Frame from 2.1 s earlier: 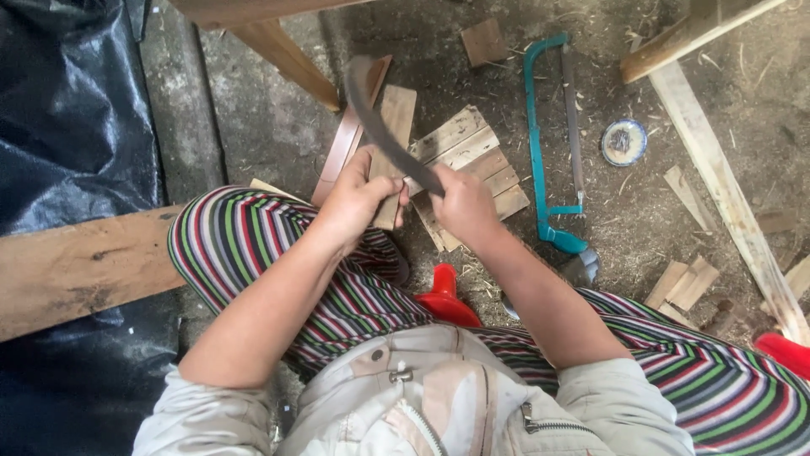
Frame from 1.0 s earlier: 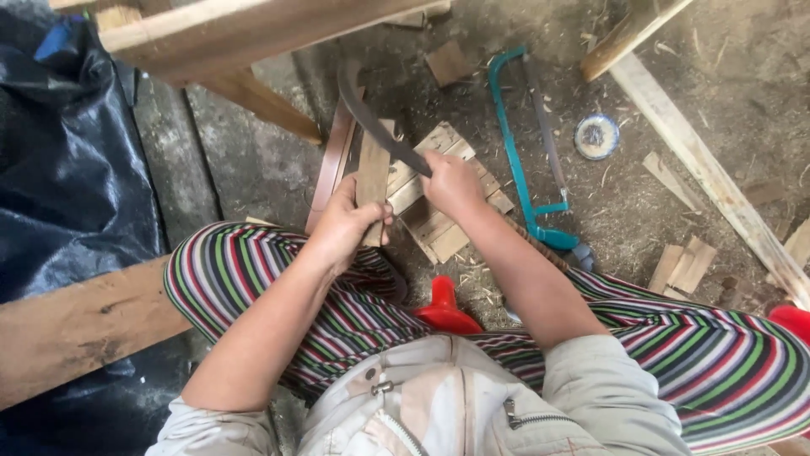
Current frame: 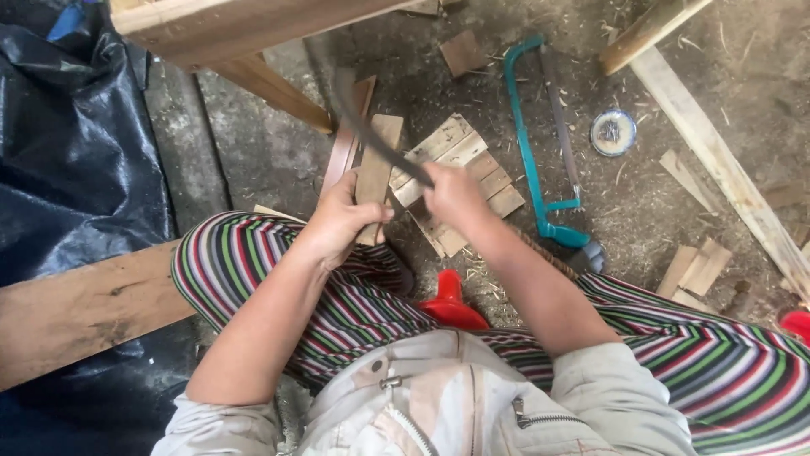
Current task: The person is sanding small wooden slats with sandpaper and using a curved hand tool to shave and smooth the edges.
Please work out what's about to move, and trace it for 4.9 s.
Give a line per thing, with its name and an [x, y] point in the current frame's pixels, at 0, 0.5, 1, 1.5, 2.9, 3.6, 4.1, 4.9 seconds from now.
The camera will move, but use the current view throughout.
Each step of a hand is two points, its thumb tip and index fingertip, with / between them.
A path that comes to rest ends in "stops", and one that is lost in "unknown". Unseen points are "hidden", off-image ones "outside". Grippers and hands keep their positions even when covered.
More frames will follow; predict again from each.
curved billhook knife: [414, 171] [425, 137] [395, 193] [390, 193] [413, 161] [411, 159] [410, 150] [443, 149]
small wooden slat: [376, 179] [386, 186] [365, 160] [363, 157] [378, 176] [376, 175] [383, 182] [384, 179]
left hand: [392, 210]/[377, 186] [398, 221]/[387, 188] [360, 196]/[364, 179] [356, 199]/[351, 180] [365, 201]/[360, 186] [365, 197]/[359, 189] [369, 198]/[364, 190] [357, 208]/[370, 182]
right hand: [429, 189]/[427, 176] [439, 168]/[438, 149] [414, 204]/[412, 193] [413, 203]/[409, 190] [431, 177]/[434, 172] [428, 190]/[425, 181] [428, 174]/[431, 117] [446, 167]/[436, 149]

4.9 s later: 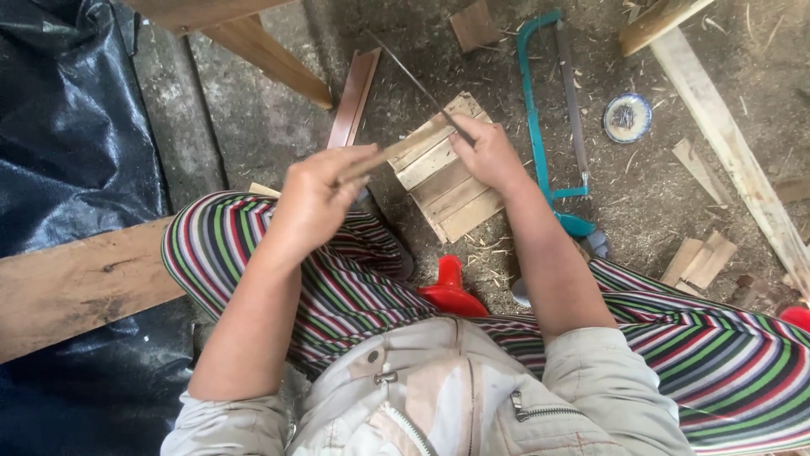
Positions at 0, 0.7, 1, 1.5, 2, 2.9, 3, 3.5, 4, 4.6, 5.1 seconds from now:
curved billhook knife: [453, 123] [429, 138] [419, 135] [417, 142] [423, 141] [426, 135] [415, 140] [409, 163] [423, 141] [422, 146] [415, 164]
small wooden slat: [390, 152] [369, 149] [367, 155] [364, 163] [374, 176] [389, 189] [381, 199] [378, 172] [376, 173] [367, 175] [368, 175]
left hand: [360, 182]/[374, 155] [360, 157]/[363, 140] [357, 161]/[363, 142] [362, 169]/[367, 154] [375, 189]/[375, 168] [360, 152]/[398, 171] [382, 162]/[395, 183] [371, 165]/[388, 159] [370, 167]/[383, 160] [358, 167]/[375, 157] [361, 168]/[371, 162]
right hand: [455, 142]/[445, 122] [410, 164]/[424, 116] [413, 149]/[424, 127] [410, 158]/[417, 136] [415, 158]/[423, 136] [426, 157]/[429, 128] [414, 165]/[420, 129] [428, 179]/[436, 169] [434, 163]/[439, 157] [435, 160]/[441, 158] [432, 178]/[436, 170]

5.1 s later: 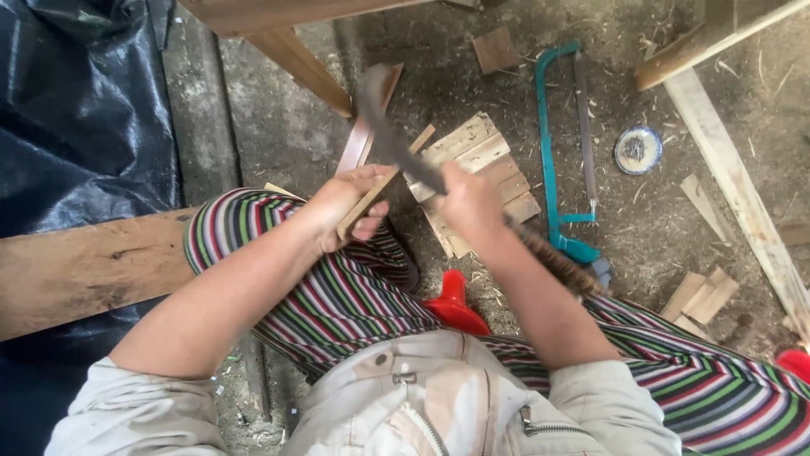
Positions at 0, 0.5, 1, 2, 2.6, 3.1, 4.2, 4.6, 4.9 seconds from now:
curved billhook knife: [428, 176] [417, 174] [454, 144] [442, 151] [479, 142] [417, 182] [478, 157] [465, 173] [445, 170]
small wooden slat: [383, 182] [384, 177] [388, 181] [390, 195] [393, 184] [395, 189] [407, 207] [383, 150] [376, 166]
left hand: [377, 176]/[386, 171] [372, 178]/[383, 172] [379, 173]/[386, 183] [382, 187]/[393, 186] [378, 173]/[389, 185] [395, 186]/[409, 186] [403, 187]/[412, 191] [395, 170]/[397, 164] [385, 175]/[383, 167]
right hand: [444, 190]/[448, 183] [432, 193]/[437, 183] [461, 169]/[468, 156] [453, 177]/[456, 163] [475, 152]/[479, 155] [435, 196]/[438, 180] [460, 172]/[453, 160] [448, 194]/[445, 191] [435, 185]/[438, 174]

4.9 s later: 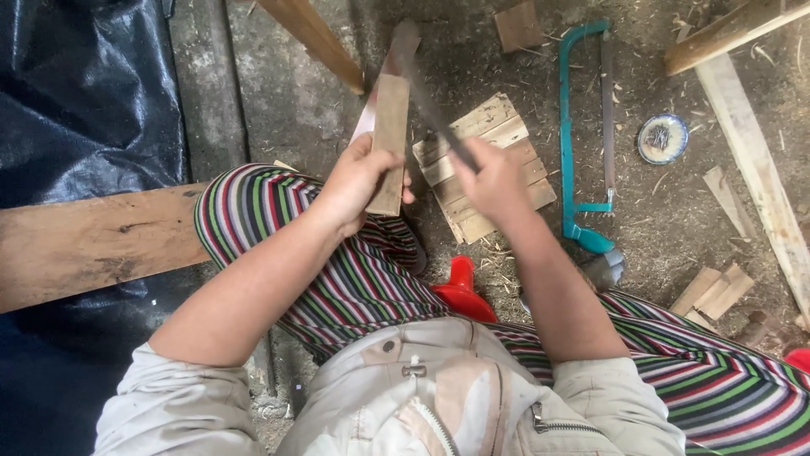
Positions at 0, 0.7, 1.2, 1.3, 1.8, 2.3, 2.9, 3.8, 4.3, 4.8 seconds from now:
curved billhook knife: [461, 151] [427, 165] [428, 160] [431, 157] [430, 143] [457, 105] [434, 145] [427, 176] [456, 134] [435, 158]
small wooden slat: [389, 143] [390, 155] [393, 156] [395, 157] [391, 150] [404, 160] [405, 169] [414, 148] [422, 160] [401, 149]
left hand: [398, 154]/[396, 145] [402, 180]/[397, 153] [407, 186]/[402, 159] [407, 186]/[402, 157] [404, 177]/[400, 154] [413, 205]/[409, 171] [417, 203]/[407, 178] [412, 188]/[405, 150] [424, 185]/[411, 171] [403, 174]/[397, 165]
right hand: [449, 166]/[453, 155] [435, 179]/[440, 177] [442, 173]/[446, 173] [440, 169]/[445, 172] [440, 160]/[447, 155] [480, 121]/[472, 127] [443, 169]/[449, 161] [443, 186]/[445, 175] [461, 161]/[462, 149] [457, 166]/[452, 164]

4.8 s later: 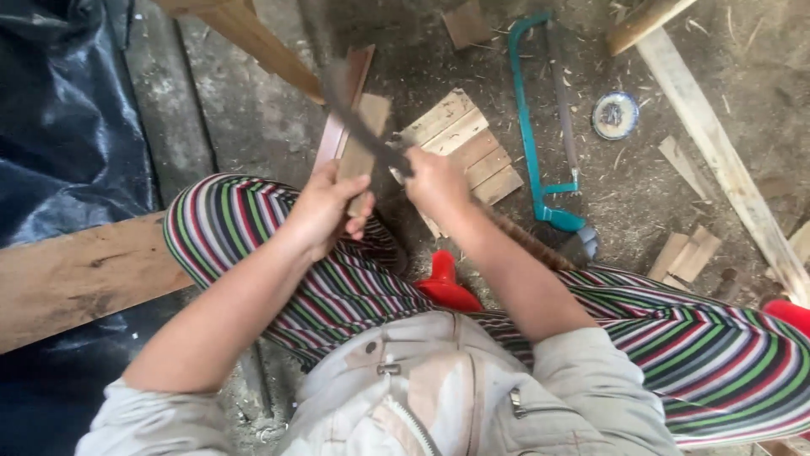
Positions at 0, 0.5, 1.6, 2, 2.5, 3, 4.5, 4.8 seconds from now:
curved billhook knife: [395, 158] [535, 121] [580, 187] stops
small wooden slat: [359, 153] [389, 129] [408, 121] [385, 107] [392, 97] [413, 81] [381, 100] [385, 96]
square slatted wooden tray: [459, 157] [459, 157] [462, 155] [485, 165] [482, 148] [472, 143] [447, 182] [434, 153]
left hand: [363, 177]/[359, 169] [377, 193]/[380, 172] [380, 175]/[382, 150] [367, 174]/[366, 154] [375, 162]/[369, 144] [376, 157]/[378, 135] [362, 151]/[360, 123] [360, 151]/[358, 130]
right hand: [421, 164]/[416, 163] [534, 134]/[538, 136] [502, 157]/[520, 150] [500, 149]/[494, 125] [504, 160]/[511, 150] [464, 198]/[464, 196] [522, 144]/[525, 161] [516, 103]/[511, 98]

